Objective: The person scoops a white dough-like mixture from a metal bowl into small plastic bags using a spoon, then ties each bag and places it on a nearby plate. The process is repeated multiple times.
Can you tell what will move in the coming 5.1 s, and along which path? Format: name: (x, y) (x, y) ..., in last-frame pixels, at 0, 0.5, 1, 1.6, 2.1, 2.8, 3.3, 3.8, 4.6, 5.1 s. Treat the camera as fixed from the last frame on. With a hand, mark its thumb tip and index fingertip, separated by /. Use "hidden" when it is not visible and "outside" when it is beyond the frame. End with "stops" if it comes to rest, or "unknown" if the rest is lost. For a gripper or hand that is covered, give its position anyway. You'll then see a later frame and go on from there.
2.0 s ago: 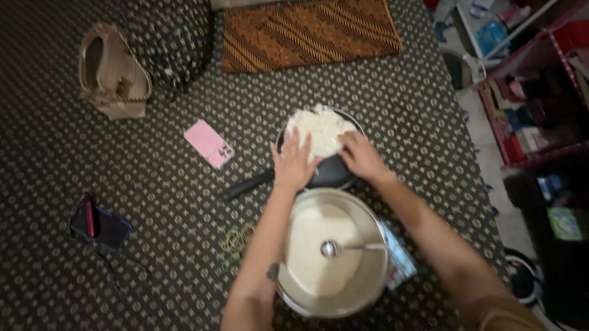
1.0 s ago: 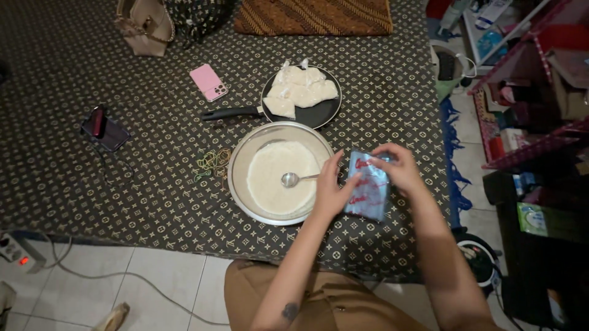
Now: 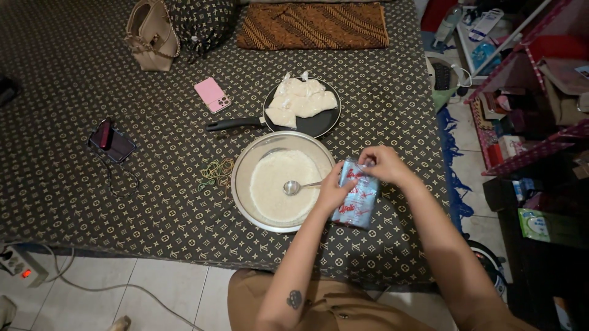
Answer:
blue packet of plastic bags: (356, 196) (361, 197) (361, 184) (367, 183) (367, 180) (363, 179) (362, 184) (375, 189) (386, 189) (379, 187)
clear plastic bag: hidden hidden hidden hidden hidden (362, 137) (364, 139) (381, 138) (396, 123) (368, 75)
left hand: (357, 182)/(347, 163) (356, 162)/(354, 160) (361, 153)/(361, 152) (365, 157)/(366, 158) (365, 154)/(364, 155) (365, 149)/(362, 139) (368, 151)/(360, 139) (372, 156)/(365, 154) (380, 163)/(379, 159) (376, 132)/(360, 96)
right hand: (364, 171)/(362, 165) (360, 159)/(359, 155) (368, 152)/(367, 149) (371, 142)/(374, 141) (367, 141)/(368, 140) (363, 143)/(366, 140) (369, 144)/(374, 136) (386, 125)/(390, 126) (407, 98)/(410, 102) (423, 42)/(428, 47)

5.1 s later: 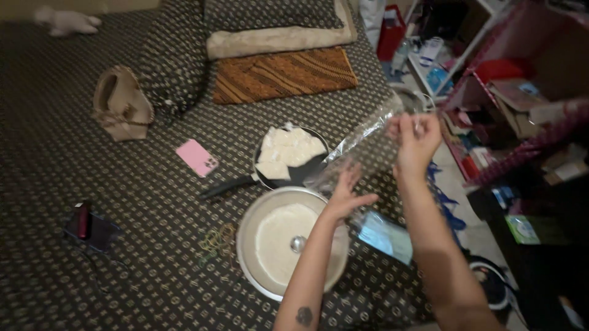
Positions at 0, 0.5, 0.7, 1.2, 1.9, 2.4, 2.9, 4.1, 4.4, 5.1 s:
clear plastic bag: (359, 145) (280, 173) (274, 174) (271, 196) (283, 201) (278, 196) (280, 206) (277, 216) (277, 222) (271, 223)
left hand: (375, 195)/(351, 157) (234, 148)/(243, 147) (231, 150)/(240, 152) (260, 185)/(266, 185) (273, 168)/(279, 173) (276, 172)/(275, 170) (274, 181)/(275, 185) (270, 219)/(264, 213) (266, 218)/(262, 211) (254, 218)/(249, 204)
right hand: (406, 114)/(411, 119) (309, 194)/(321, 182) (293, 201)/(315, 182) (261, 172)/(266, 156) (284, 179)/(284, 180) (282, 176)/(284, 175) (277, 189)/(280, 185) (300, 206)/(306, 211) (280, 223)/(287, 217) (285, 221)/(284, 213)

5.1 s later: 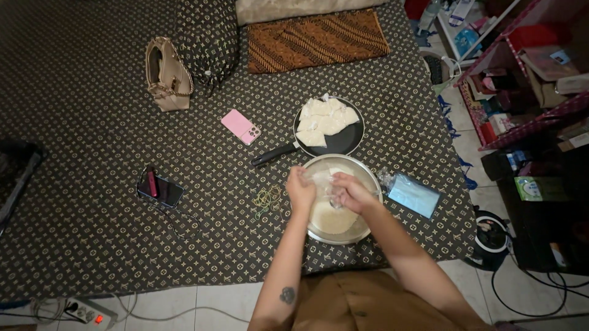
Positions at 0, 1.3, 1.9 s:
left hand: (309, 181)/(304, 170) (312, 188)/(320, 170) (305, 190)/(309, 172)
right hand: (335, 183)/(333, 177) (339, 189)/(326, 179) (329, 199)/(319, 185)

